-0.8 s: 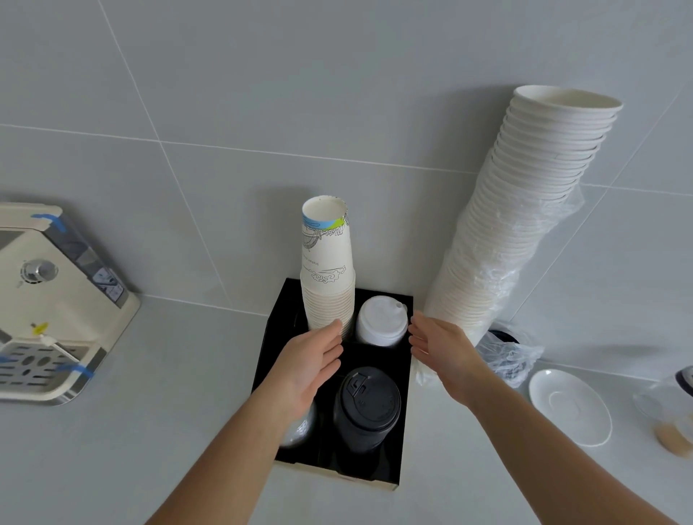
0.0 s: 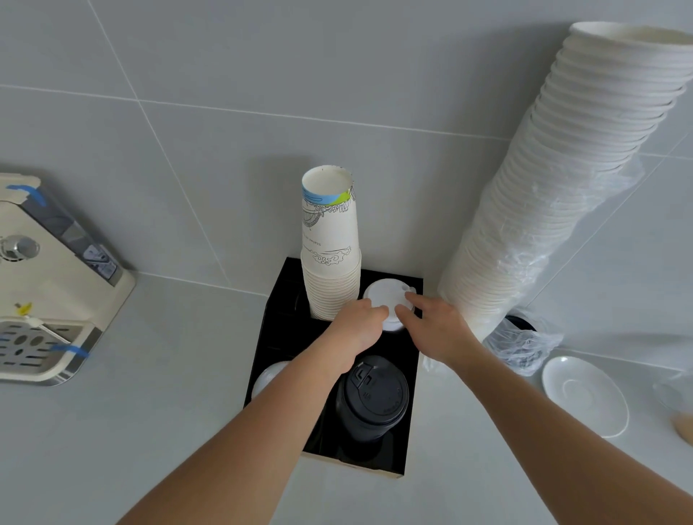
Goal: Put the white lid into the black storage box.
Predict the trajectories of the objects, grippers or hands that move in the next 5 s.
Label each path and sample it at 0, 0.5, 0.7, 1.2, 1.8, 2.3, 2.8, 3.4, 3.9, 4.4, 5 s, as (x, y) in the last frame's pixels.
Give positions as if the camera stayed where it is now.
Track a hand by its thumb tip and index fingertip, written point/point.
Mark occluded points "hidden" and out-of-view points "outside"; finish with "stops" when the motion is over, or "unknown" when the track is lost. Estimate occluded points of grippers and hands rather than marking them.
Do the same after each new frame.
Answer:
stack of translucent lids: (269, 381) (269, 381) (269, 381) (269, 381) (269, 381) (269, 381) (269, 381) (269, 381) (269, 381) (269, 381) (276, 400)
left hand: (382, 307)/(383, 314) (381, 309)/(382, 318) (384, 309)/(385, 313) (385, 289)/(384, 300) (332, 374)/(336, 374) (358, 391)/(358, 395) (374, 390)/(360, 383) (375, 387)/(357, 377) (334, 410)/(334, 431) (241, 447)/(241, 470) (267, 407)/(272, 417)
right hand: (399, 303)/(406, 288) (404, 312)/(412, 328) (410, 310)/(410, 322) (408, 303)/(405, 322) (406, 341)/(397, 328) (390, 394)/(377, 375) (407, 389)/(392, 371) (407, 392)/(387, 377) (433, 405)/(427, 376) (362, 423)/(349, 406) (301, 422)/(299, 409)

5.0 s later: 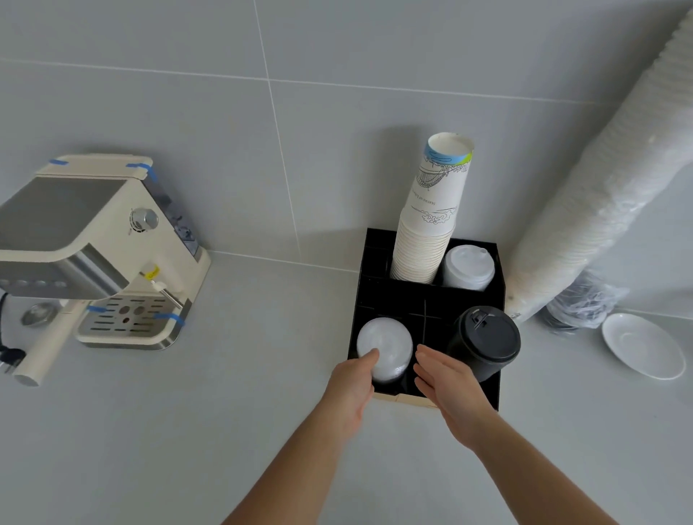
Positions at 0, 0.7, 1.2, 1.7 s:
left hand: (377, 354)/(378, 364) (397, 352)/(386, 352) (402, 350)/(391, 346) (390, 345)/(378, 348)
right hand: (418, 360)/(408, 353) (416, 361)/(398, 354) (420, 356)/(407, 337) (426, 368)/(422, 360)

